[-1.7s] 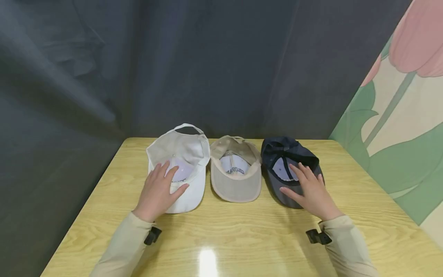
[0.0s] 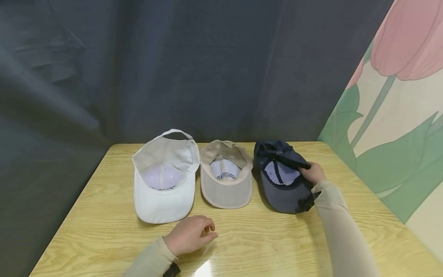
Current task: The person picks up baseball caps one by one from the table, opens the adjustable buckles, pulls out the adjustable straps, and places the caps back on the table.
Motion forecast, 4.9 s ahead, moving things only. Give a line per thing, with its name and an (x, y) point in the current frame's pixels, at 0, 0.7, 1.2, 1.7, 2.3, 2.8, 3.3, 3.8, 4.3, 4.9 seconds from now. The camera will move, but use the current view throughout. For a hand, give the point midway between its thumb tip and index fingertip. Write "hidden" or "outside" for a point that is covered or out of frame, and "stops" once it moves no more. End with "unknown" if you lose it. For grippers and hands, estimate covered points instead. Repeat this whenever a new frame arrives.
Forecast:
navy baseball cap: (284, 176) (267, 181) (242, 196) (238, 199) (239, 202) (237, 203) (234, 208) (231, 211) (229, 213) (228, 214)
left hand: (221, 235) (232, 199) (223, 205) (216, 206) (216, 209) (215, 209) (212, 212) (208, 214) (234, 176) (239, 178)
right hand: (307, 168) (289, 170) (270, 183) (266, 184) (261, 170) (259, 174) (255, 169) (254, 169) (248, 171) (245, 172)

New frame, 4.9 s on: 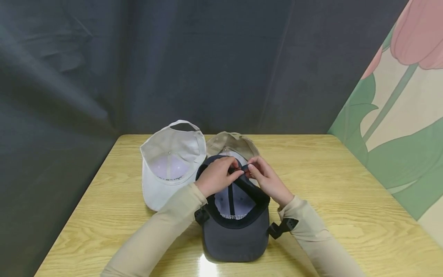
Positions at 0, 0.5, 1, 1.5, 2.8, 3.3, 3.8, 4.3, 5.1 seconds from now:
right hand: (252, 166) (246, 174) (249, 178) stops

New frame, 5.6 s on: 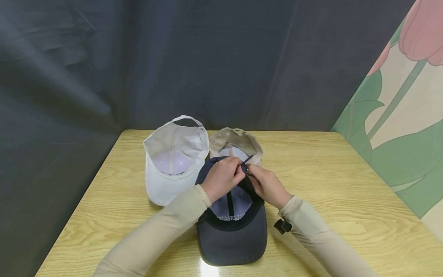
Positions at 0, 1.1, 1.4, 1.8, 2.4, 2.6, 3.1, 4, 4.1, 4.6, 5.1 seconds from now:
navy baseball cap: (232, 210) (234, 215) (234, 216) (234, 216) (228, 216) stops
left hand: (245, 169) (247, 166) (245, 163) (251, 166) (247, 163) (248, 167) (250, 172) (249, 177) (249, 177) (252, 173) (249, 169)
right hand: (252, 175) (255, 160) (255, 164) (254, 166) (253, 168) (253, 167) (252, 165) (254, 162) (254, 162) (252, 170) (256, 173)

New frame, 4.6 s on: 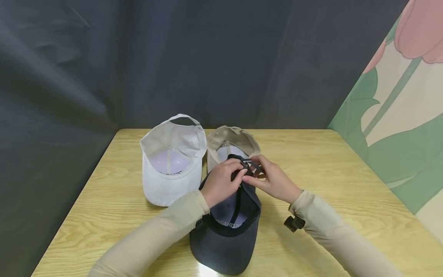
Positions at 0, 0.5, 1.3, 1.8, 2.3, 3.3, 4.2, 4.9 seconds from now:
navy baseball cap: (226, 217) (229, 217) (229, 217) (236, 217) (237, 217) (241, 218) stops
left hand: (251, 172) (247, 167) (248, 165) (245, 165) (245, 164) (242, 171) stops
right hand: (251, 169) (255, 172) (252, 172) (255, 170) (257, 169) (261, 174) (256, 173) (256, 173)

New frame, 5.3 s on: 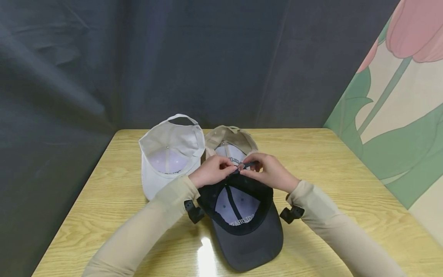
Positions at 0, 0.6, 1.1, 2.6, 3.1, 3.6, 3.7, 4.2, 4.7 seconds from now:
left hand: (240, 170) (241, 169) (237, 170) (234, 164) (229, 161) (219, 148) (219, 148) (210, 144) (205, 144)
right hand: (247, 170) (243, 170) (245, 171) (247, 168) (250, 166) (253, 167) (253, 167) (257, 167) (257, 167)

